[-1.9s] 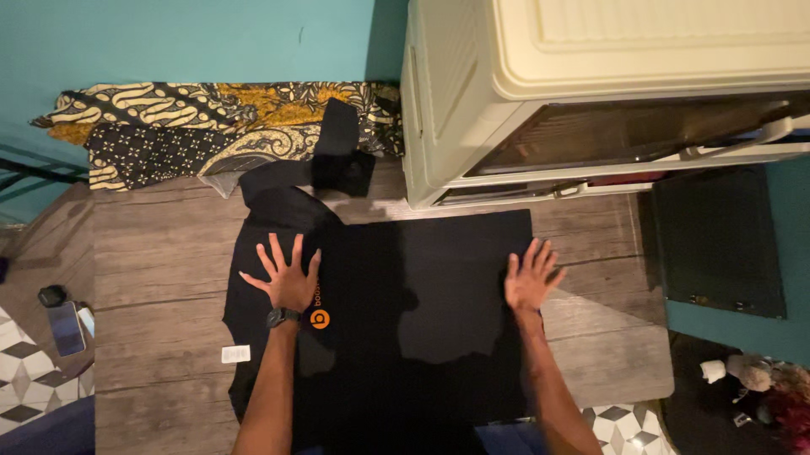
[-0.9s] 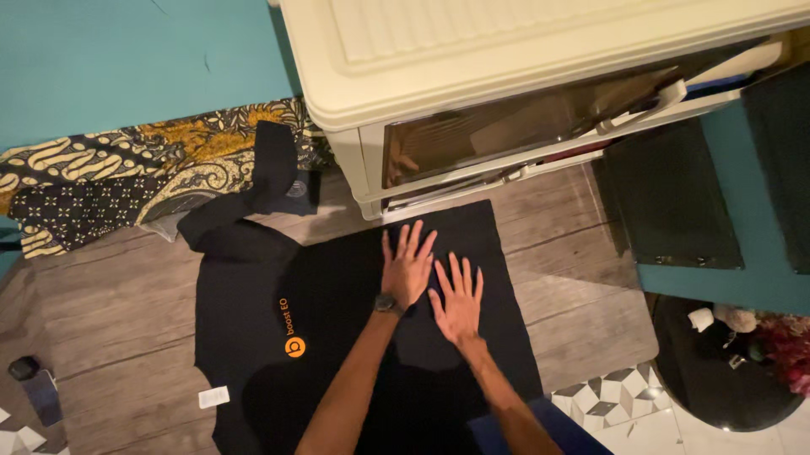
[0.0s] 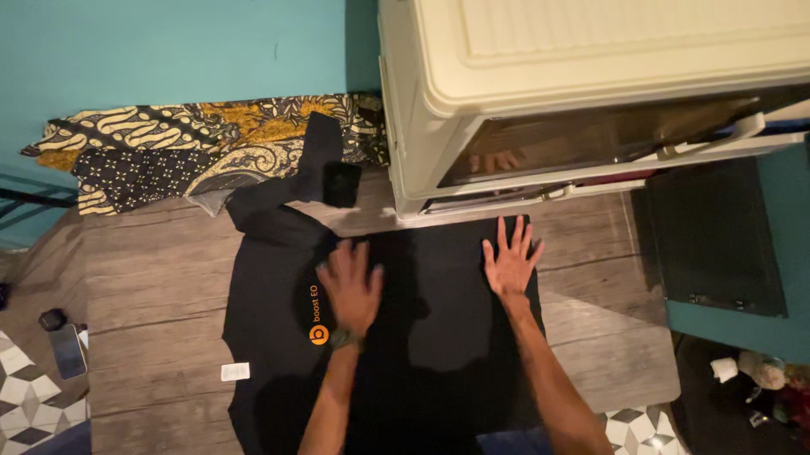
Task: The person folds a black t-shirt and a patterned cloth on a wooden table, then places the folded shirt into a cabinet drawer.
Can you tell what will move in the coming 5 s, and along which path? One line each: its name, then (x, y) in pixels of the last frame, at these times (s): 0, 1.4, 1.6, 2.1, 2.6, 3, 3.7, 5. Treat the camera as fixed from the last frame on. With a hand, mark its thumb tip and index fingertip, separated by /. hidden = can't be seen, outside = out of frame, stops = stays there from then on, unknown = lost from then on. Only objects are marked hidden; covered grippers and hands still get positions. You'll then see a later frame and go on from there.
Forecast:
black long-sleeved t-shirt: (382, 331) (382, 331) (382, 331) (382, 331) (386, 348) (389, 356) (385, 359) (378, 298)
left hand: (380, 270)/(363, 244) (315, 317)/(297, 292) (320, 382)/(306, 357) (251, 433)/(219, 425) outside outside outside (248, 317)/(252, 319)
right hand: (485, 242)/(503, 217) (467, 293)/(482, 264) (480, 351)/(490, 324) (531, 372)/(556, 352) (543, 398)/(557, 401) (552, 410)/(560, 398) (555, 413)/(556, 406) (536, 279)/(539, 270)

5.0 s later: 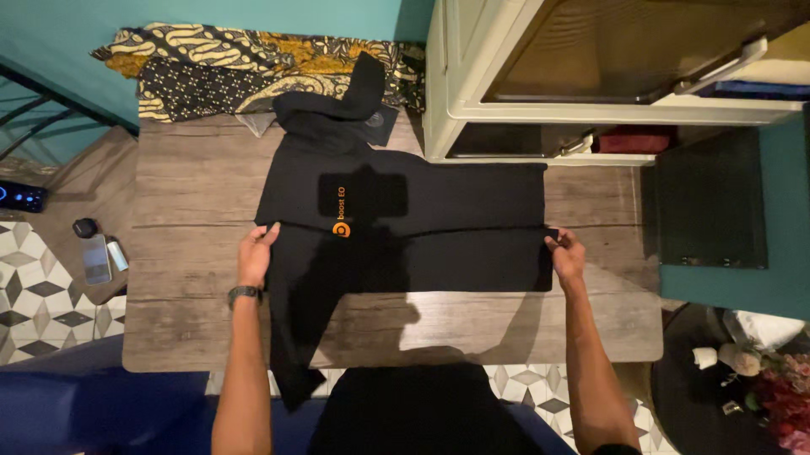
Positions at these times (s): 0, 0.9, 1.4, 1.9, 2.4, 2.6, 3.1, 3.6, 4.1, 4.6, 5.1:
left hand: (275, 227)/(277, 232) (293, 304)/(290, 312) (291, 199)/(294, 190) (290, 231)/(276, 237) (279, 231)/(269, 232) (270, 253)/(262, 253) (272, 277)/(260, 274) (266, 274)/(258, 273) (263, 278)/(253, 271) (407, 297)/(416, 277) (385, 233)/(386, 220)
right hand: (544, 232)/(549, 224) (497, 268)/(500, 251) (517, 263)/(522, 245) (530, 242)/(534, 223) (532, 233)/(545, 217) (539, 255)/(548, 255) (539, 270)/(546, 279) (546, 274)/(551, 280) (546, 278)/(554, 277) (535, 239)/(535, 226) (531, 235)/(537, 228)

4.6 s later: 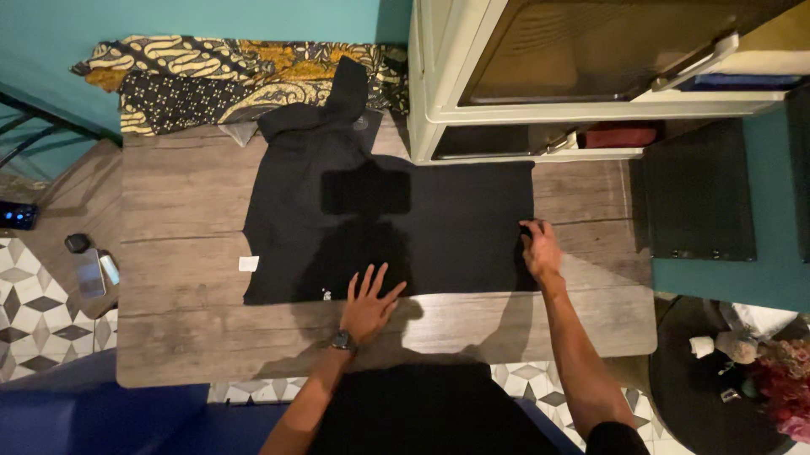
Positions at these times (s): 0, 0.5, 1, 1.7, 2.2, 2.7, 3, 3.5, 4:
black long-sleeved t-shirt: (385, 225) (386, 225) (385, 227) (386, 233) (386, 233) (375, 225) (359, 220) (353, 216) (349, 234)
left hand: (396, 302)/(405, 281) (372, 238)/(373, 225) (371, 230)/(374, 226) (369, 283)/(362, 258) (294, 294)/(269, 281) (252, 306)/(240, 297) (245, 300)/(242, 297) (233, 294)/(232, 298) (304, 292)/(298, 279)
right hand: (524, 238)/(523, 224) (520, 233)/(526, 226) (525, 231)/(529, 220) (491, 269)/(506, 246) (427, 230)/(435, 213) (364, 111)/(370, 102) outside outside (367, 127)/(365, 114)

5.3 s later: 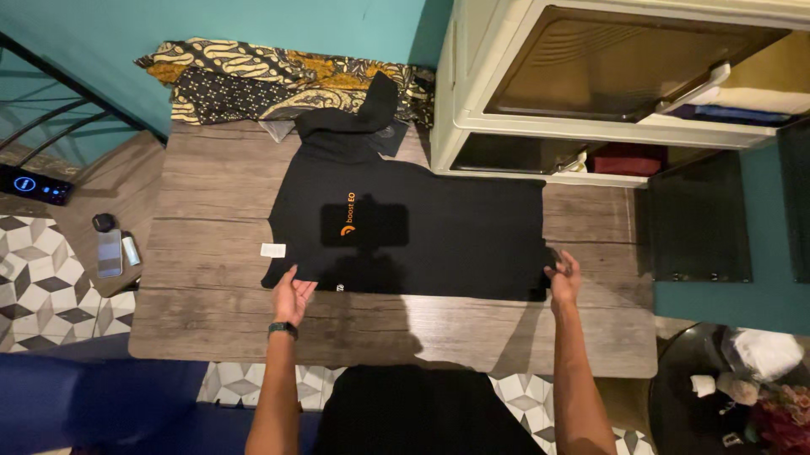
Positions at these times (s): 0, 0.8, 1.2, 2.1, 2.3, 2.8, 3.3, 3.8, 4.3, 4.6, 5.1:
black long-sleeved t-shirt: (405, 230) (404, 234) (403, 238) (403, 242) (403, 242) (403, 242) (407, 233) (410, 251) stops
left hand: (293, 264)/(300, 263) (290, 274)/(291, 277) (285, 272)/(293, 278) (338, 272)/(328, 251) (322, 280)/(309, 260) (340, 279)/(328, 255) (329, 276)/(318, 254) (337, 290)/(323, 275) (389, 236)/(379, 236) (387, 243)/(382, 239) (393, 251)/(388, 247)
right hand: (547, 265)/(562, 243) (546, 263)/(557, 250) (430, 231)/(435, 223) (364, 267)/(363, 240) (419, 265)/(422, 240) (539, 270)/(565, 265) (501, 282)/(514, 259) (507, 306)/(518, 287) (494, 273)/(492, 260) (445, 256)/(443, 239) (424, 252)/(427, 251)

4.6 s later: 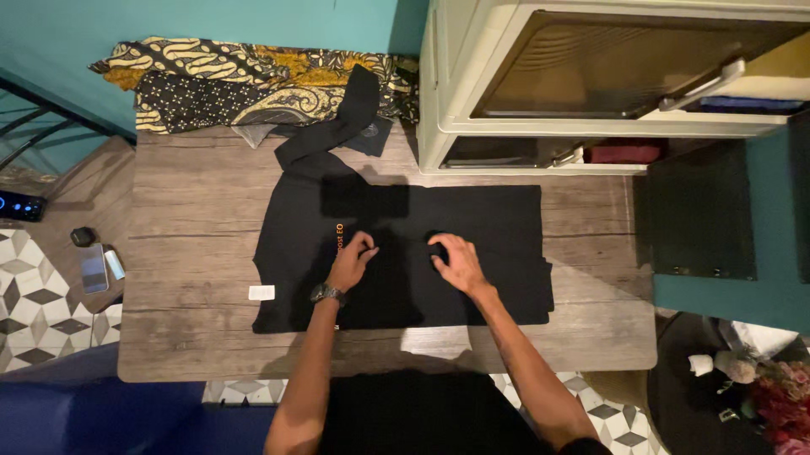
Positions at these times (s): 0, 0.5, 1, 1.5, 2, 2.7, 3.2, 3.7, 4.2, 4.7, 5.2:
black long-sleeved t-shirt: (399, 253) (398, 254) (396, 251) (402, 255) (404, 256) (391, 284) (390, 289) (393, 290) (390, 288) (372, 284) (364, 285)
left hand: (375, 249)/(369, 245) (382, 257)/(377, 252) (335, 225)/(327, 214) (291, 194)/(275, 199) (276, 212)/(268, 210) (262, 294)/(262, 284) (252, 305)/(249, 295) (251, 303)/(250, 297) (282, 295)/(272, 281) (345, 315)/(347, 290) (341, 306)/(335, 285)
right hand: (435, 260)/(432, 243) (414, 255)/(418, 254) (475, 224)/(478, 209) (514, 207)/(518, 190) (527, 216)/(531, 211) (536, 301)/(535, 297) (552, 300)/(553, 297) (550, 309)/(550, 304) (450, 246)/(445, 231) (366, 111)/(377, 103) (340, 131)/(334, 121)

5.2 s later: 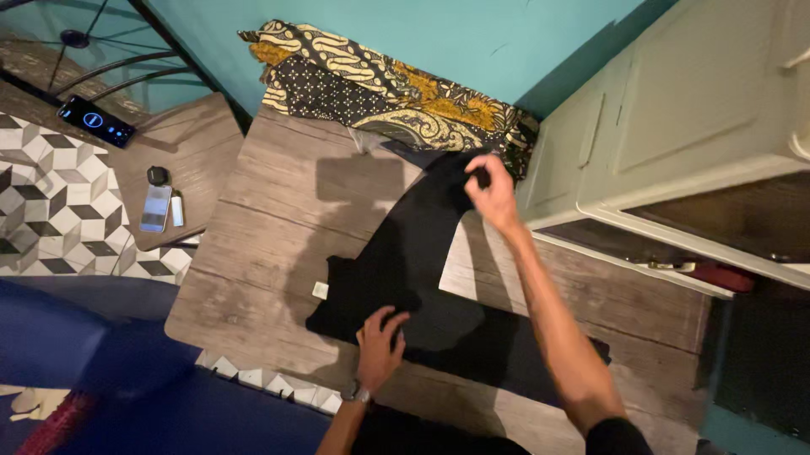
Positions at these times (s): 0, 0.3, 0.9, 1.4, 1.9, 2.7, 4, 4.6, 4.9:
black long-sleeved t-shirt: (437, 326) (458, 341) (449, 344) (452, 341) (455, 346) (460, 329) stops
left hand: (403, 336)/(403, 314) (355, 309)/(377, 298) (353, 420)/(369, 418) (309, 454)/(326, 446) (325, 424)/(343, 407) (364, 275)/(360, 257) (431, 315)/(431, 288) (405, 319)/(406, 295) (392, 326)/(383, 314)
right hand: (473, 178)/(473, 167) (395, 363)/(384, 344) outside/(376, 453) outside outside (606, 363)/(605, 368) (588, 361)/(616, 366) (607, 360)/(616, 365) (593, 368)/(612, 363)

